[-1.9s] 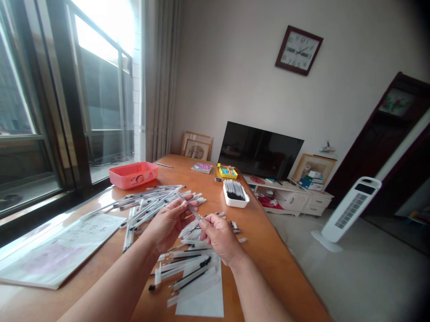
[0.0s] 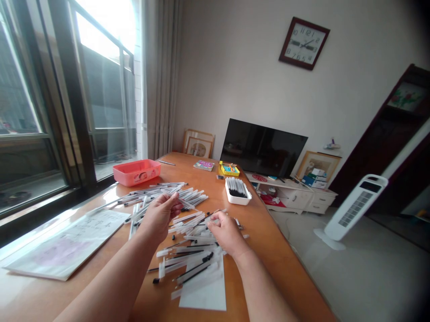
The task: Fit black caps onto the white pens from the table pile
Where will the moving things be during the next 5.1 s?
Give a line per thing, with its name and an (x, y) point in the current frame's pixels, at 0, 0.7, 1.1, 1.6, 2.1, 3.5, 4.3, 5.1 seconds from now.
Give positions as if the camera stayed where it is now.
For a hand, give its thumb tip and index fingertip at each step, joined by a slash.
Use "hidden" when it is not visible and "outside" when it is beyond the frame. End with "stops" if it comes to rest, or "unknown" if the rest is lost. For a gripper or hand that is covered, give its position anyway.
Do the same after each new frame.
translucent white pen: (171, 198) (162, 190) hidden hidden hidden hidden hidden hidden
translucent white pen: hidden hidden hidden hidden hidden (214, 216) (203, 211) (189, 202)
left hand: (182, 194)/(176, 200) (172, 191)/(171, 193) (179, 211)/(182, 210) (179, 214)/(177, 222) (172, 213)/(176, 211) (216, 214)/(213, 228) (203, 208)/(211, 215) (192, 201)/(193, 200)
right hand: (209, 223)/(210, 222) (220, 222)/(217, 219) (219, 220)/(216, 219) (218, 219)/(215, 218) (216, 219)/(213, 219) (227, 202)/(221, 211) (225, 204)/(220, 211) (200, 217)/(197, 228)

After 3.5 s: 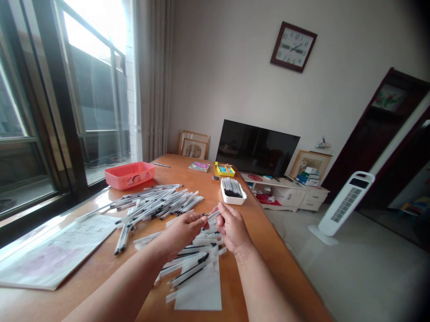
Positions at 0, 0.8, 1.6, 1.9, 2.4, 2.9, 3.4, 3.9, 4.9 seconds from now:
translucent white pen: (209, 216) (197, 213) (183, 204) (184, 205) (183, 205) (185, 207) (185, 210) (184, 213) (187, 215)
left hand: (211, 215)/(208, 229) (197, 209)/(206, 216) (186, 203)/(188, 202) (187, 202)/(187, 205) (188, 202)/(187, 199) (186, 202)/(185, 203) (186, 201)/(181, 210) (188, 202)/(183, 212) (190, 205)/(186, 208)
right hand: (221, 203)/(216, 211) (220, 205)/(215, 212) (194, 219)/(192, 230) (195, 217)/(191, 229) (197, 217)/(197, 227) (198, 217)/(200, 226) (198, 218)/(200, 225) (195, 223)/(198, 228) (196, 224)/(198, 228)

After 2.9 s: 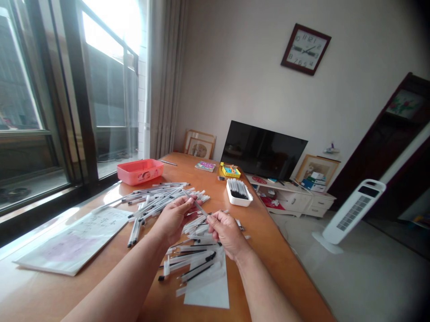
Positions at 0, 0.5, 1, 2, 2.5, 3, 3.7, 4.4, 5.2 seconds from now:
translucent white pen: (196, 205) (196, 208) (194, 211) (197, 213) (182, 204) (173, 197) hidden hidden hidden
translucent white pen: hidden hidden hidden hidden hidden hidden (187, 215) (190, 215) (220, 212)
left hand: (198, 200)/(196, 201) (197, 199)/(191, 207) (199, 200)/(193, 210) (201, 203)/(196, 206) (191, 196)/(183, 207) (182, 190)/(176, 198) (174, 213)/(175, 213) (182, 211)/(183, 214) (209, 213)/(203, 225)
right hand: (209, 215)/(210, 224) (208, 216)/(210, 223) (205, 221)/(207, 226) (206, 222)/(208, 227) (209, 226)/(210, 228) (213, 222)/(211, 226) (220, 220)/(217, 221) (221, 213)/(218, 214) (239, 201)/(237, 207)

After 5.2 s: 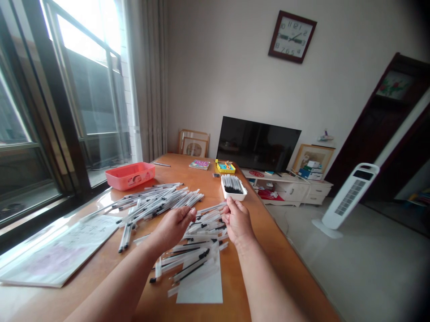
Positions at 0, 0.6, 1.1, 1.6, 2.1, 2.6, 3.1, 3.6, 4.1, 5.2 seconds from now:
translucent white pen: (210, 209) (208, 212) (199, 209) (183, 201) (183, 202) (184, 207) (182, 208) (183, 207) (182, 207) (182, 216)
left hand: (198, 212)/(193, 224) (201, 213)/(200, 224) (197, 209)/(196, 220) (183, 202)/(190, 201) (188, 203)/(187, 203) (187, 202)/(183, 208) (182, 200)/(178, 207) (180, 199)/(180, 200) (180, 199)/(181, 197) (177, 200)/(172, 211)
right hand: (228, 196)/(227, 203) (224, 197)/(223, 205) (236, 194)/(233, 200) (208, 210)/(204, 215) (192, 217)/(189, 231) (194, 217)/(194, 223) (194, 221)/(195, 227) (198, 220)/(199, 226) (199, 220)/(200, 224) (215, 209)/(216, 212)

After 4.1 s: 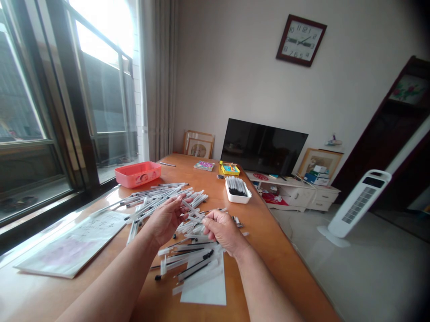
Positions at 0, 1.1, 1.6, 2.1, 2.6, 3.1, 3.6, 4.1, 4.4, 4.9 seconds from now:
translucent white pen: (188, 207) (187, 216) (187, 216) hidden hidden hidden hidden hidden hidden hidden
pile of white pen parts and black caps: (196, 247) (196, 247) (196, 247) (196, 247) (196, 247) (203, 240) (215, 238) (210, 239) (203, 244) (203, 244)
left hand: (186, 198)/(187, 197) (183, 199)/(178, 210) (182, 199)/(178, 211) (169, 195)/(167, 201) (186, 218)/(187, 213) (208, 222)/(210, 225) (224, 221)/(221, 216) unknown
right hand: (204, 220)/(205, 225) (220, 210)/(221, 213) (214, 217)/(213, 219) (231, 213)/(230, 220) (225, 213)/(229, 222) (218, 219)/(214, 217) (230, 218)/(229, 209) (231, 216)/(228, 212) (229, 216)/(228, 213) (228, 217)/(227, 216)

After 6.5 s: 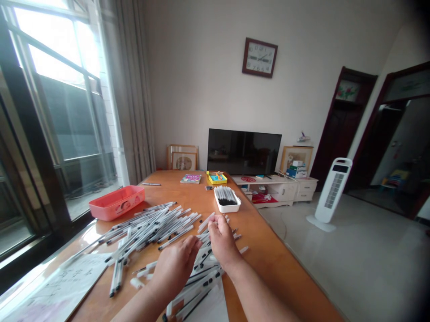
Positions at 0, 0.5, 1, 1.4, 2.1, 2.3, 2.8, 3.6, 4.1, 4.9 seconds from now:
translucent white pen: (202, 236) (188, 231) (177, 233) (184, 228) (198, 229) (197, 229) stops
left hand: (202, 244)/(198, 253) (188, 232)/(192, 241) (178, 229)/(181, 228) (185, 232)/(188, 234) (189, 234)/(187, 241) (187, 233)/(183, 245) stops
right hand: (211, 222)/(208, 222) (207, 229)/(205, 234) (194, 239)/(197, 250) (193, 232)/(194, 239) (213, 216)/(212, 222) (213, 217)/(210, 223) (211, 218)/(207, 223) stops

